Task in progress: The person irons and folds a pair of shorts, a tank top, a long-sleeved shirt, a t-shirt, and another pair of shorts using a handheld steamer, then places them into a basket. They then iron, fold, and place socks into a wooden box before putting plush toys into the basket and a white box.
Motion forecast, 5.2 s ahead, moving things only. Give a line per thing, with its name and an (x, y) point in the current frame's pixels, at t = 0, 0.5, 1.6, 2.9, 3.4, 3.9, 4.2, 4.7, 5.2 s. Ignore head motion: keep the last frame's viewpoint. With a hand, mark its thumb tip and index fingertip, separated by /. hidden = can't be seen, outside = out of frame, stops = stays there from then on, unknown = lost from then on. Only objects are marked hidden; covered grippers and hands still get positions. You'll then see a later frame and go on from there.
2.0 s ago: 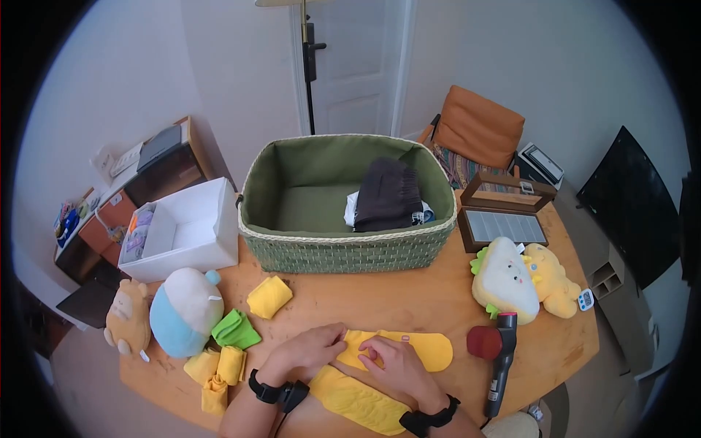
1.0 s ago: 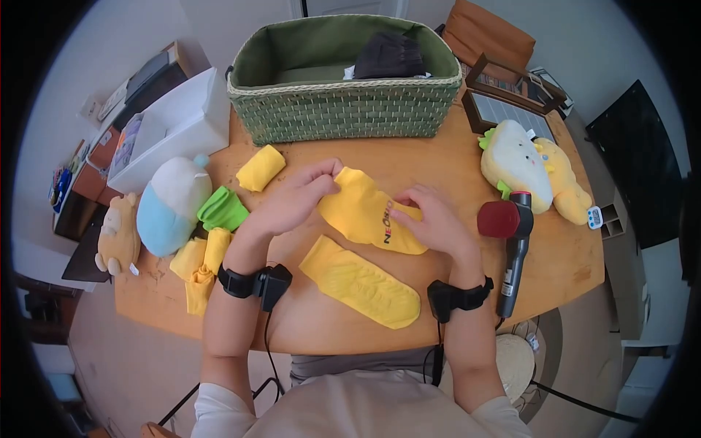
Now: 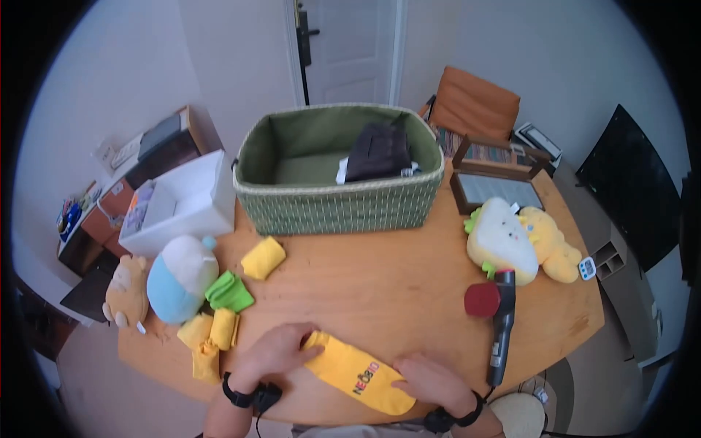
yellow socks with logo: (357, 372) (346, 307) (340, 259) (345, 256) (346, 247) (342, 239) (344, 243) (345, 234) (344, 232)
left hand: (319, 351)/(315, 337) (302, 309)/(292, 304) (339, 223)/(344, 218) (344, 225)/(343, 222) (345, 229)/(345, 216) (345, 227)/(344, 214) (346, 241)/(342, 223) (341, 225)/(342, 213) (344, 233)/(342, 213)
right hand: (396, 385)/(403, 371) (388, 282)/(394, 271) (349, 225)/(352, 218) (357, 229)/(356, 215) (352, 234)/(355, 222) (353, 233)/(356, 220) (349, 242)/(351, 232) (352, 230)/(345, 204) (348, 239)/(344, 222)

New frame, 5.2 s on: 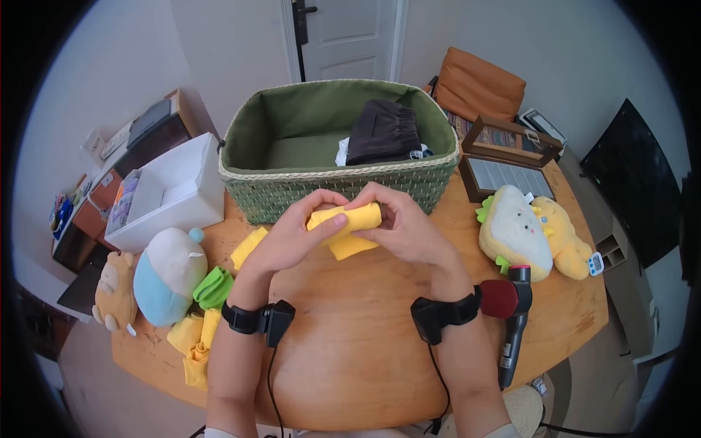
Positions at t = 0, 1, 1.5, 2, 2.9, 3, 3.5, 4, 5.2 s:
yellow socks with logo: (347, 224) (298, 244) (303, 244) (303, 245) (302, 239) (294, 235) (263, 235) (237, 233) (242, 231)
wooden compartment box: (508, 169) (508, 169) (508, 169) (490, 157) (533, 98) (545, 95) (401, 324) (282, 303) (372, 304)
left hand: (347, 225)/(345, 201) (302, 264)/(282, 228) (313, 263)/(285, 232) (313, 263)/(287, 237) (309, 257)/(286, 234) (299, 249)/(278, 231) (266, 261)/(250, 242) (241, 256)/(228, 242) (240, 249)/(230, 226)
right hand: (352, 233)/(347, 213) (439, 15)/(433, 23) (516, 118)/(507, 101) (503, 129)/(500, 121) (560, 60)/(544, 32) (571, 52)/(551, 20) (492, 246)/(450, 200) (312, 260)/(265, 214) (503, 354)/(523, 335)

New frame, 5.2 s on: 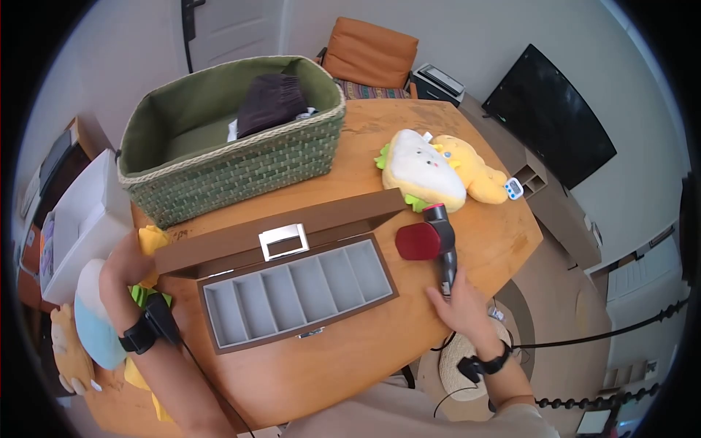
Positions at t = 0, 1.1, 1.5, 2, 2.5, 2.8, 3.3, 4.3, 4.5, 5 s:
yellow socks with logo: (153, 239) (151, 238) (154, 239) (101, 253) (307, 314) (312, 283) (309, 269) (314, 287) stops
handheld steamer: (437, 247) (486, 222) (486, 217) (488, 223) stops
left hand: (157, 257)/(142, 237) (157, 258)/(145, 239) (161, 260)/(154, 239) (125, 270)/(103, 242) (303, 340)/(293, 298) (314, 304)/(296, 274) (327, 276)/(307, 266) (296, 292)/(299, 280) (302, 308)/(300, 292) (239, 364)/(232, 354)
right hand: (442, 287)/(457, 265) (489, 243)/(495, 235) (496, 241)/(505, 236) (404, 269)/(412, 268) (368, 254)/(371, 252) (372, 262)/(375, 257) (366, 279)/(368, 272) stops

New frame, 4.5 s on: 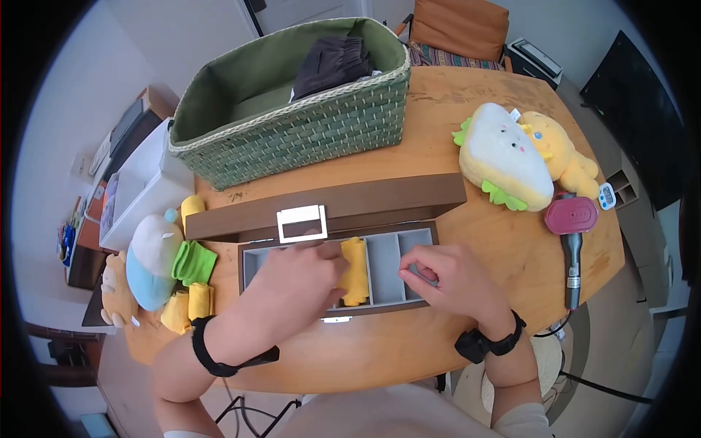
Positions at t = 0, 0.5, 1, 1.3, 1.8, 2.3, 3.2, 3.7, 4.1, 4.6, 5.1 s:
wooden compartment box: (334, 246) (334, 246) (334, 246) (334, 246) (334, 246) (334, 246) (334, 246) (334, 246) (329, 250) (338, 250) (364, 229)
rolled yellow socks: (200, 300) (200, 300) (200, 300) (204, 299) (221, 278) (299, 273) (321, 281) (329, 284) (358, 244) stops
rolled yellow socks: (191, 348) (191, 348) (191, 348) (191, 348) (191, 348) (191, 348) (191, 348) (191, 348) (191, 348) (201, 347) (230, 302)
left hand: (333, 292)/(333, 275) (255, 333)/(250, 322) (191, 321)/(180, 309) (208, 315)/(191, 307) (215, 302)/(201, 269) (292, 295)/(299, 262) (309, 286)/(312, 256) (301, 278)/(316, 258) (228, 328)/(226, 309) (205, 360)/(188, 344) (234, 318)/(223, 293)
right hand: (403, 276)/(407, 271) (409, 272)/(411, 267) (423, 250)/(427, 250) (426, 245)/(429, 248) (422, 252)/(426, 255) (422, 257)/(428, 256) (424, 255)/(428, 253) (425, 254)/(429, 252) (418, 307)/(418, 276) (418, 317)/(435, 292) (436, 298)/(468, 279)

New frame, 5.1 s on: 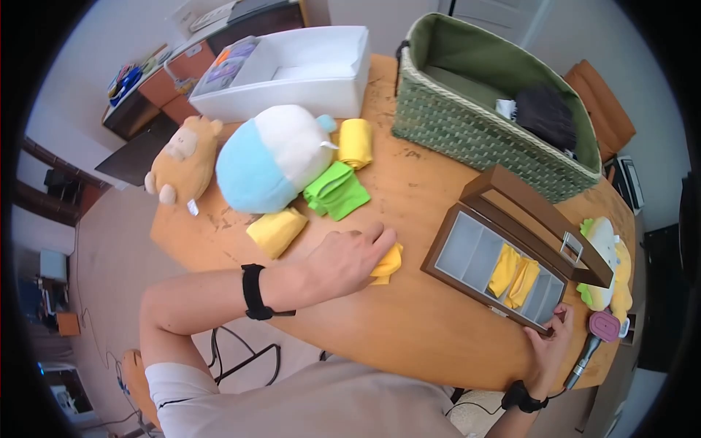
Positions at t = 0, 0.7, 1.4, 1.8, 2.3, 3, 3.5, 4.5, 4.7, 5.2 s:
rolled yellow socks: (384, 261) (421, 219) (513, 248) (508, 263) (499, 248) (497, 257) (496, 254) (489, 256) stops
rolled green socks: (336, 192) (336, 192) (336, 192) (336, 192) (336, 192) (336, 192) (336, 192) (346, 208) (349, 204) (322, 212)
left hand: (365, 275)/(376, 247) (398, 229)/(425, 216) (508, 259)/(513, 239) (509, 268)/(516, 245) (494, 265)/(511, 237) (494, 268)/(500, 253) (487, 271)/(492, 253) (337, 219)/(339, 193) (337, 215)/(348, 192) (330, 226)/(336, 192)
right hand: (522, 333)/(548, 331) (553, 325)/(562, 325) (568, 312)/(568, 315) (565, 314)/(568, 318) (562, 313)/(565, 317) (558, 312)/(562, 315) (558, 307)/(562, 312) (560, 300)/(562, 308) (562, 299)/(563, 306) (568, 293)/(566, 302)

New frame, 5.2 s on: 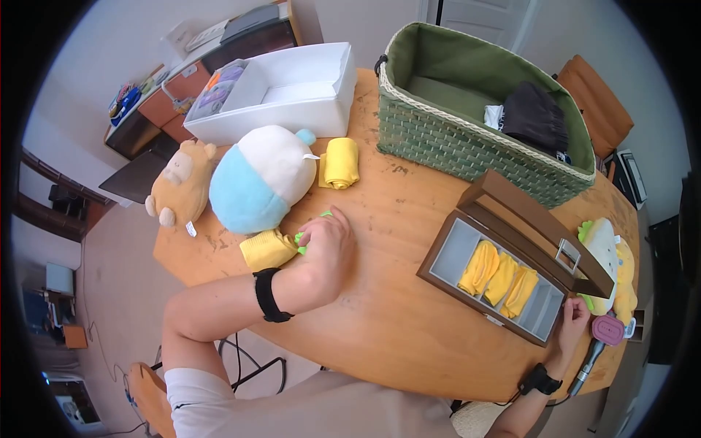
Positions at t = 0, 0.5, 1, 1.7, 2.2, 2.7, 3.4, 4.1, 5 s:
rolled green socks: (312, 231) (467, 265) (477, 252) (471, 255) (462, 252) (462, 257) (469, 266) (456, 254) (456, 254)
left hand: (320, 245)/(324, 211) (435, 283)/(464, 246) (465, 254)/(472, 229) (453, 263)/(482, 248) (442, 258)/(453, 250) (468, 261)/(478, 238) (470, 273)/(474, 249) (498, 290)/(509, 272) (287, 275)/(272, 244)
right hand: (568, 299)/(566, 309) (563, 300)/(563, 308) (558, 305)/(560, 310) (554, 310)/(557, 317) (553, 312)/(557, 317) stops

